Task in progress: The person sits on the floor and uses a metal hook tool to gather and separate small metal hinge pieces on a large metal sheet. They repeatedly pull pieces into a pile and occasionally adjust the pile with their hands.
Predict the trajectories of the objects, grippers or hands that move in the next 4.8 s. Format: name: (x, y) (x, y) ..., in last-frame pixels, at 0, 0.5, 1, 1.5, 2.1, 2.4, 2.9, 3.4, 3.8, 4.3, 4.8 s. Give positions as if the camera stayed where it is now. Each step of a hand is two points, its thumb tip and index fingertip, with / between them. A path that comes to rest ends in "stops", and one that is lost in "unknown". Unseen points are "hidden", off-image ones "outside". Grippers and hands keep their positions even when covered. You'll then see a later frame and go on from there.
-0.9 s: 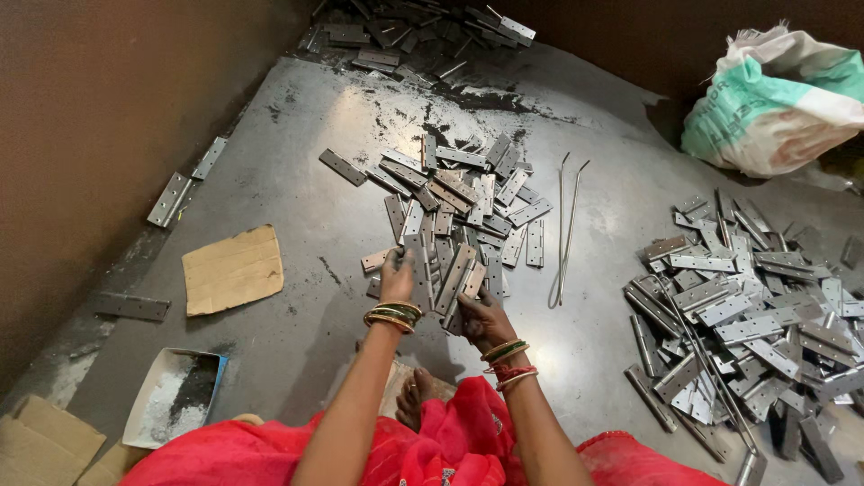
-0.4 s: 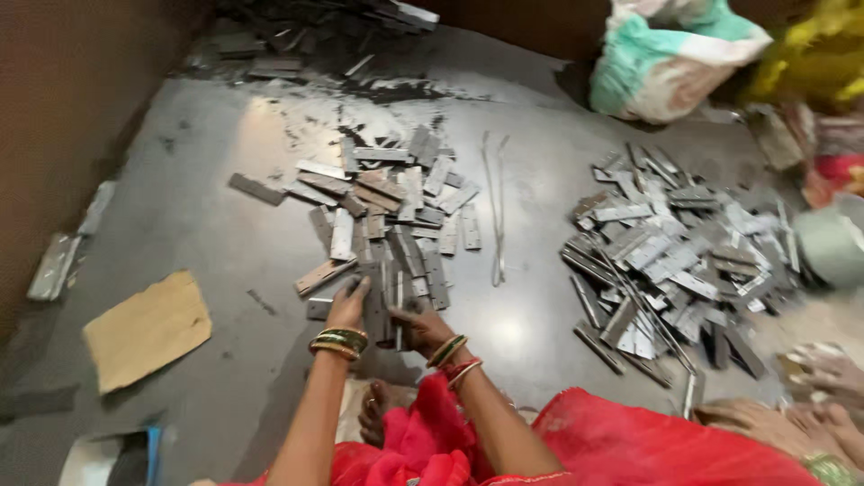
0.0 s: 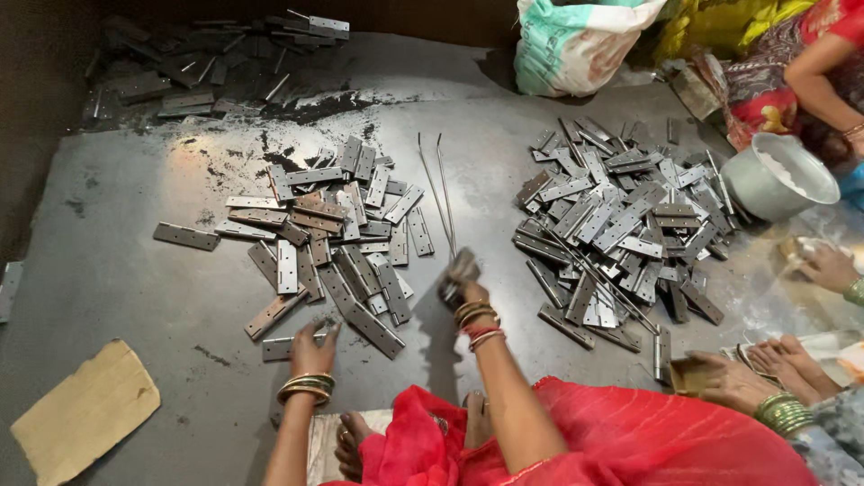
gray steel hinge: (285, 348) (312, 347) (294, 335) (292, 314) (306, 356) (315, 334) (323, 327) (310, 333) (309, 334) hidden hidden
rusty brown hinge: (274, 313) (274, 313) (274, 318) (292, 309) (306, 346) (316, 325) (324, 321) (309, 328) (307, 331) hidden hidden
stack of dark hinges: (375, 331) (375, 331) (359, 327) (361, 317) (369, 306) (359, 304) (333, 325) (336, 326) (474, 240) hidden hidden
shiny silver hinge: (286, 266) (286, 266) (286, 266) (286, 266) (286, 266) (286, 266) (286, 266) (286, 266) (286, 266) (286, 266) (239, 255)
left hand: (336, 327)/(321, 321) (291, 349)/(299, 337) (283, 346)/(274, 328) (279, 328)/(275, 307) (307, 351)/(291, 345) (320, 331)/(303, 324) (317, 335)/(314, 317) (323, 341)/(305, 312) (324, 333)/(308, 323) (282, 299)/(257, 300) (269, 270)/(230, 272)
right hand: (454, 275)/(455, 282) (592, 218)/(601, 222) (370, 335)/(391, 277) (362, 333)/(392, 288) (382, 323)/(391, 311) (355, 318)/(363, 308) (342, 338)/(315, 306) (341, 337)/(333, 307) (484, 230)/(489, 221) (501, 221)/(513, 205) (333, 287)/(353, 265)

